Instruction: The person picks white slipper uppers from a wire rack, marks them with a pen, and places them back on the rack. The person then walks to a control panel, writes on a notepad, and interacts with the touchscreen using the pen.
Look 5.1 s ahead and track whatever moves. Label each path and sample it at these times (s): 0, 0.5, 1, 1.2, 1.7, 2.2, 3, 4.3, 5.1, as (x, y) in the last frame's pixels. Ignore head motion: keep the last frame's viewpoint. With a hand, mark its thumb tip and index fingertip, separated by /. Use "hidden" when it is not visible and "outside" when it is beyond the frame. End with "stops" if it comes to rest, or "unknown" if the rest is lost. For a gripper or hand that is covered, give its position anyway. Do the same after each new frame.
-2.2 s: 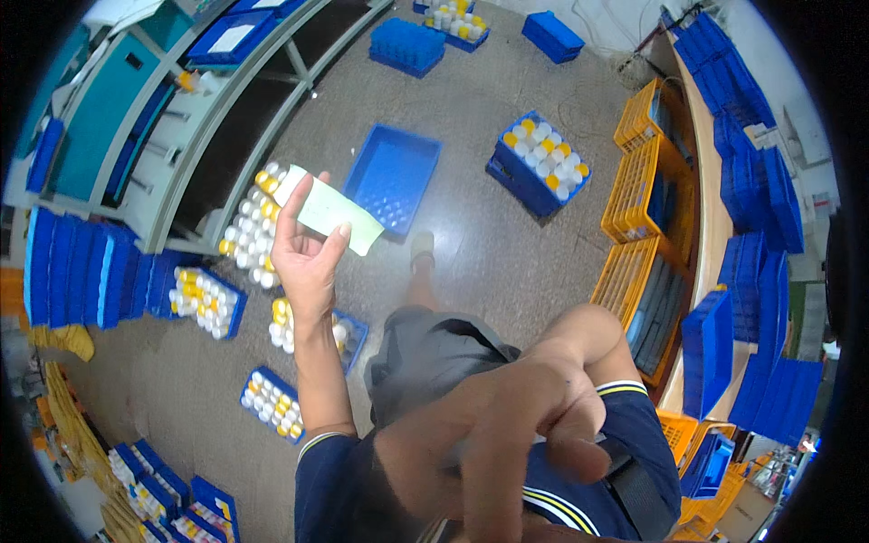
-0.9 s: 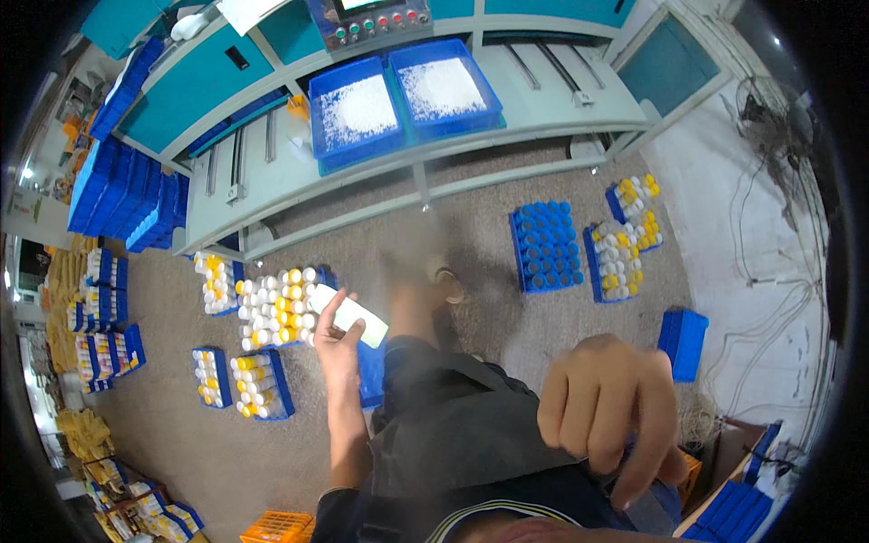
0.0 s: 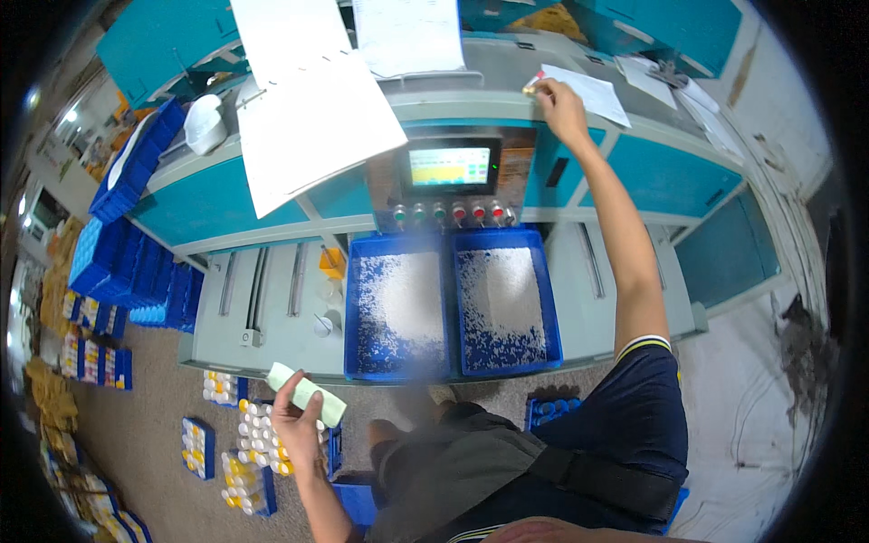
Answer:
light green paper slip: (307, 395) (267, 302) (265, 189) (276, 178) (304, 162) (317, 169) stops
pink, white and yellow pen: (535, 81) (534, 79) (525, 75) (484, 49) (356, 67) (368, 70) (343, 83) (365, 68) (354, 77)
left hand: (321, 396)/(302, 371) (282, 310)/(254, 273) (278, 194)/(269, 173) (290, 183)/(281, 161) (333, 203)/(305, 149) (302, 192)/(305, 156) (297, 186)/(305, 158) (298, 197)/(305, 158) (298, 198)/(306, 158)
right hand: (541, 94)/(537, 84) (540, 81)/(538, 77) (542, 80)/(534, 72) (507, 72)/(503, 54) (379, 74)/(373, 72) (368, 72)/(372, 75) (348, 86)/(356, 91) (369, 66)/(372, 72) (356, 82)/(363, 88)

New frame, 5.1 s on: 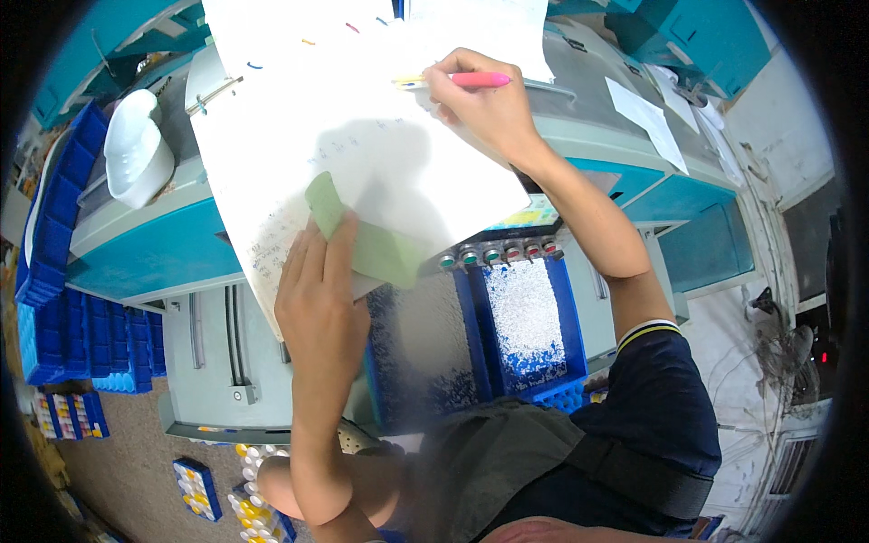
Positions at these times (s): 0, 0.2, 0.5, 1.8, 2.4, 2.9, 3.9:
pink, white and yellow pen: (451, 80) (454, 87) (449, 82) (427, 274) (461, 51) (455, 46) (452, 46)
left hand: (335, 281)/(348, 220) (335, 281)/(348, 219) (335, 283)/(349, 218) (390, 285)/(373, 260) (419, 279)/(400, 224) (407, 273)/(389, 227) (408, 275)/(385, 226)
right hand: (429, 81)/(433, 91) (427, 83)/(431, 91) (427, 83)/(431, 90) (472, 289)/(438, 275) (411, 62)/(423, 67) (408, 68)/(426, 80) (406, 69)/(419, 81)

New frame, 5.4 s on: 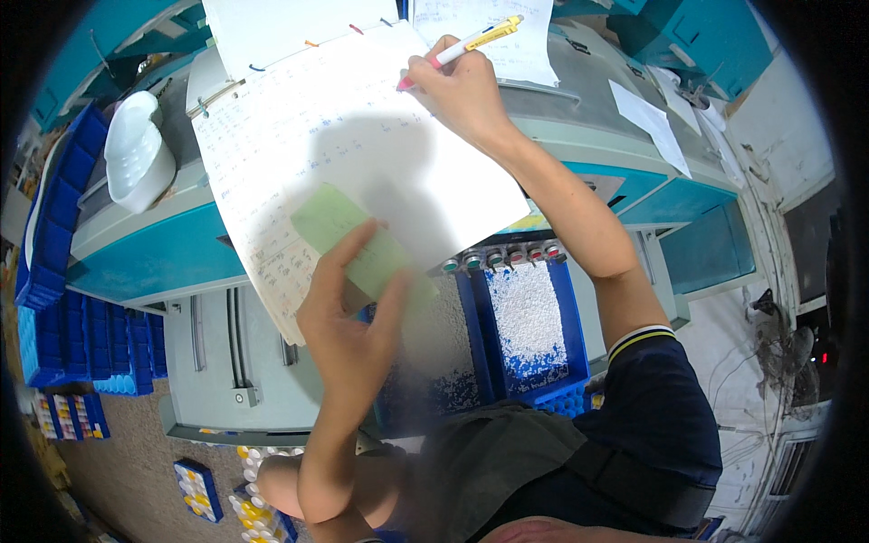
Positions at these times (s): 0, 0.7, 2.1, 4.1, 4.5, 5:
light green paper slip: (364, 247) (348, 243) (410, 243) (390, 312) (345, 417) (319, 415)
pink, white and yellow pen: (459, 50) (461, 50) (492, 71) (601, 166) hidden hidden
dark red stylus pen: hidden hidden hidden hidden (540, 287) (523, 277)
left hand: (400, 277)/(373, 228) (396, 289)/(371, 237) (432, 296)/(425, 246) (404, 327)/(378, 274) (345, 427)/(341, 413) (332, 425)/(320, 410)
right hand: (410, 67)/(423, 83) (410, 61)/(418, 73) (466, 86)/(466, 68) (802, 339)/(804, 336) (530, 289)/(537, 270) (514, 272)/(518, 261)

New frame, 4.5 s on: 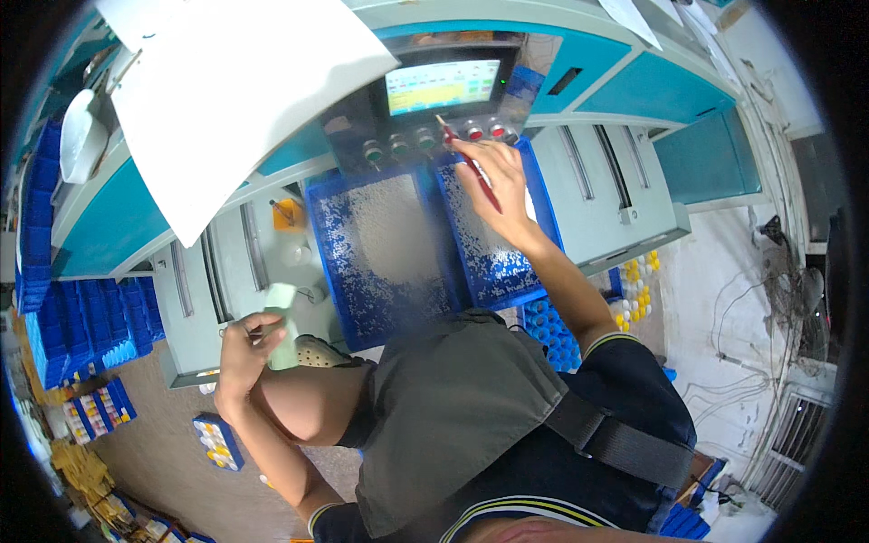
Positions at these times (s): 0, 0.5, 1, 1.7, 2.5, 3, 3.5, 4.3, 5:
light green paper slip: (281, 326) (266, 329) (271, 325) (274, 321) (274, 320) (279, 322) (308, 297) (344, 226) (337, 230)
dark red stylus pen: (470, 164) (450, 156) (457, 153) (497, 138) (500, 138) (741, 269) (786, 367) (799, 332) (520, 137)
left hand: (282, 336)/(277, 322) (279, 338)/(267, 324) (282, 335)/(271, 321) (283, 333)/(273, 319) (282, 333)/(273, 316) (286, 332)/(278, 318) (312, 310)/(310, 291) (355, 242)/(346, 200) (349, 234)/(348, 205)
right hand: (460, 169)/(461, 144) (440, 152)/(440, 139) (446, 149)/(446, 134) (486, 123)/(484, 113) (484, 124)/(485, 113) (750, 306)/(750, 300) (788, 399)/(773, 395) (792, 301)/(790, 312) (507, 119)/(505, 102)

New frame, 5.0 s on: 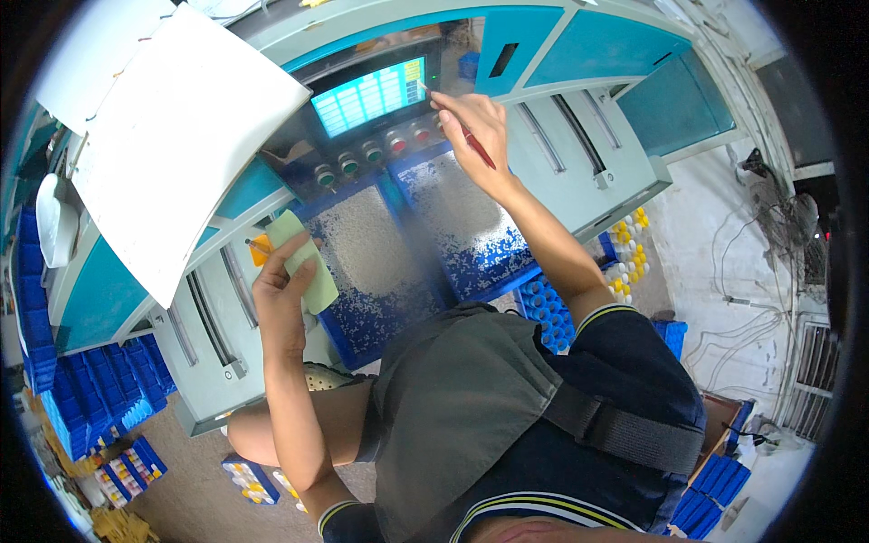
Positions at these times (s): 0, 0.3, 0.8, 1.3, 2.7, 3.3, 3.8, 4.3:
light green paper slip: (301, 262) (302, 262) (301, 262) (304, 265) (310, 248) (307, 254) (281, 271) (252, 284)
dark red stylus pen: (462, 129) (463, 127) (462, 125) (456, 125) (451, 133) (444, 143) (436, 137) (436, 132)
left hand: (313, 263)/(307, 235) (315, 262)/(309, 236) (313, 261)/(307, 236) (306, 260)/(305, 238) (331, 271)/(295, 212) (308, 254)/(307, 241) (287, 261)/(281, 245) (236, 256)/(252, 262)
right hand: (445, 114)/(439, 97) (446, 113)/(440, 98) (446, 110)/(439, 94) (440, 114)/(434, 99) (430, 124)/(425, 108) (424, 134)/(419, 117) (417, 129)/(412, 110) (417, 125)/(415, 105)

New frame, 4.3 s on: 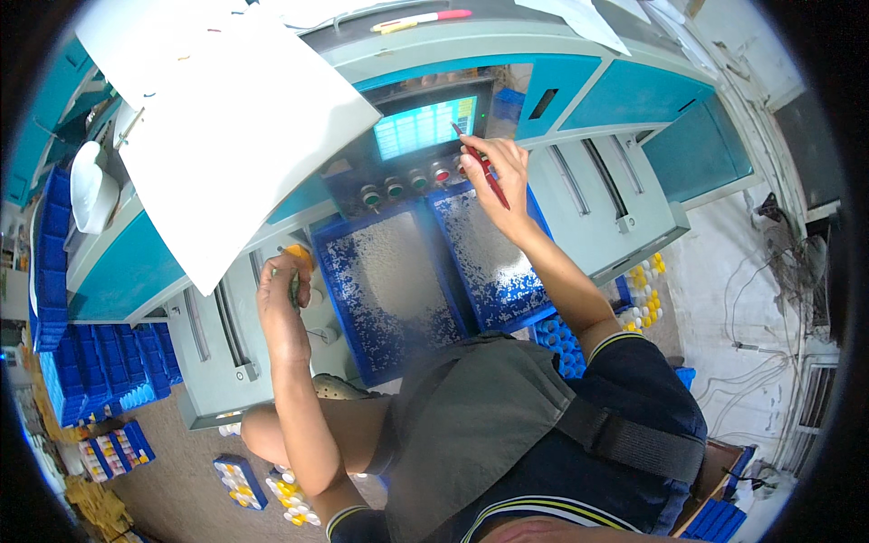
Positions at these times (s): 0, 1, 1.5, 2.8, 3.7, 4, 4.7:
dark red stylus pen: (482, 167) (472, 165) (472, 166) (458, 165) (466, 177) (472, 178) (480, 168)
left hand: (282, 257)/(298, 265) (264, 251)/(285, 291) (264, 253)/(282, 295) (261, 254)/(279, 300) (265, 252)/(282, 296) stops
right hand: (465, 159)/(466, 140) (453, 161)/(453, 143) (454, 160)/(454, 142) (445, 160)/(440, 145) (456, 172)/(453, 163) (460, 169)/(455, 160) (467, 157)/(463, 145)

